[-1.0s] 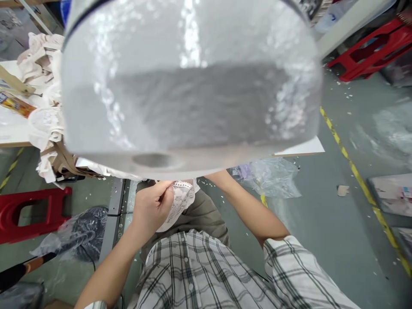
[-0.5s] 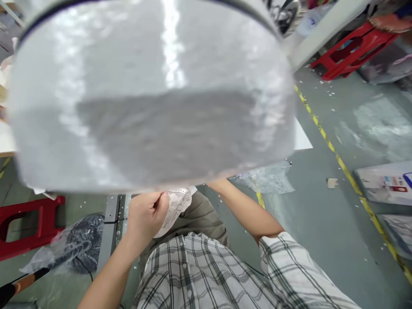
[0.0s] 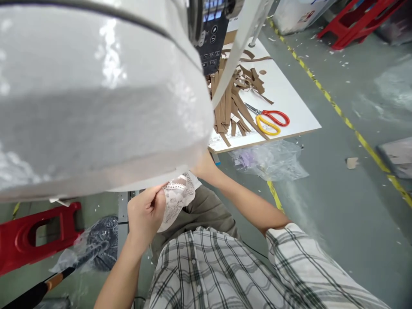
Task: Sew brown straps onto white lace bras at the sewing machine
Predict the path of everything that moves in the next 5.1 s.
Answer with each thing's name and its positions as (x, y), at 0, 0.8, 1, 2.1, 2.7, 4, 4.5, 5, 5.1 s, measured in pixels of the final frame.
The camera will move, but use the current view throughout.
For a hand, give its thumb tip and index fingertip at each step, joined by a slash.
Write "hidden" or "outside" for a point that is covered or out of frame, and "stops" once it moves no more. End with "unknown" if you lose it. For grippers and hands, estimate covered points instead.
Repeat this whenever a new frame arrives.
white lace bra: (177, 197) (176, 196) (175, 195) (198, 233) (190, 235) (186, 188) (187, 188) (185, 189) (184, 190)
brown strap: hidden hidden hidden (196, 198) (194, 181) hidden hidden hidden hidden
left hand: (159, 191)/(167, 184) (155, 190)/(162, 182) (154, 190)/(162, 182) (201, 213)/(200, 221) (191, 201)/(195, 214) (186, 197)/(179, 177) (185, 197)/(180, 176) (182, 200)/(177, 183) (180, 200)/(175, 185)

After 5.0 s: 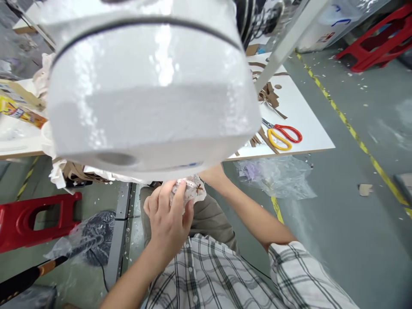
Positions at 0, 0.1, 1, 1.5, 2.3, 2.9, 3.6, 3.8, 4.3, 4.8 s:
white lace bra: (192, 190) (190, 190) (184, 198) (185, 203) (176, 216) (192, 236) (196, 240) (201, 242) (196, 242) (186, 237)
brown strap: hidden hidden hidden hidden (202, 230) (189, 207) hidden hidden hidden hidden
brown strap: hidden hidden hidden hidden hidden hidden hidden hidden (238, 144) (203, 218)
left hand: (188, 200)/(185, 183) (186, 200)/(182, 184) (172, 187)/(167, 182) (180, 197)/(171, 200) (177, 220)/(167, 232) (186, 238)/(196, 246) (195, 219)/(194, 221) (202, 221)/(196, 227) (193, 217)/(189, 224) (187, 219)/(190, 221)
right hand: (184, 155)/(183, 152) (189, 158)/(187, 152) (194, 178)/(195, 178) (194, 193)/(193, 187) (190, 247)/(189, 252) (198, 197)/(196, 182) (195, 229)/(200, 236) (229, 148)/(228, 148) (236, 134)/(236, 140) (198, 226)/(191, 225)

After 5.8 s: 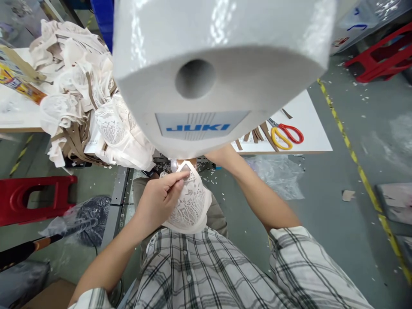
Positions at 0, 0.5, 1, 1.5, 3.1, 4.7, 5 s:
white lace bra: (189, 202) (190, 195) (190, 193) (191, 192) (183, 181) hidden hidden
left hand: (182, 182)/(188, 173) (185, 176)/(189, 168) (184, 172)/(190, 165) (183, 171)/(190, 165) (170, 173)/(176, 167) unknown
right hand: (188, 142)/(191, 140) (188, 143)/(193, 142) (190, 142)/(199, 145) (193, 141)/(196, 143) (188, 138)/(186, 137) unknown

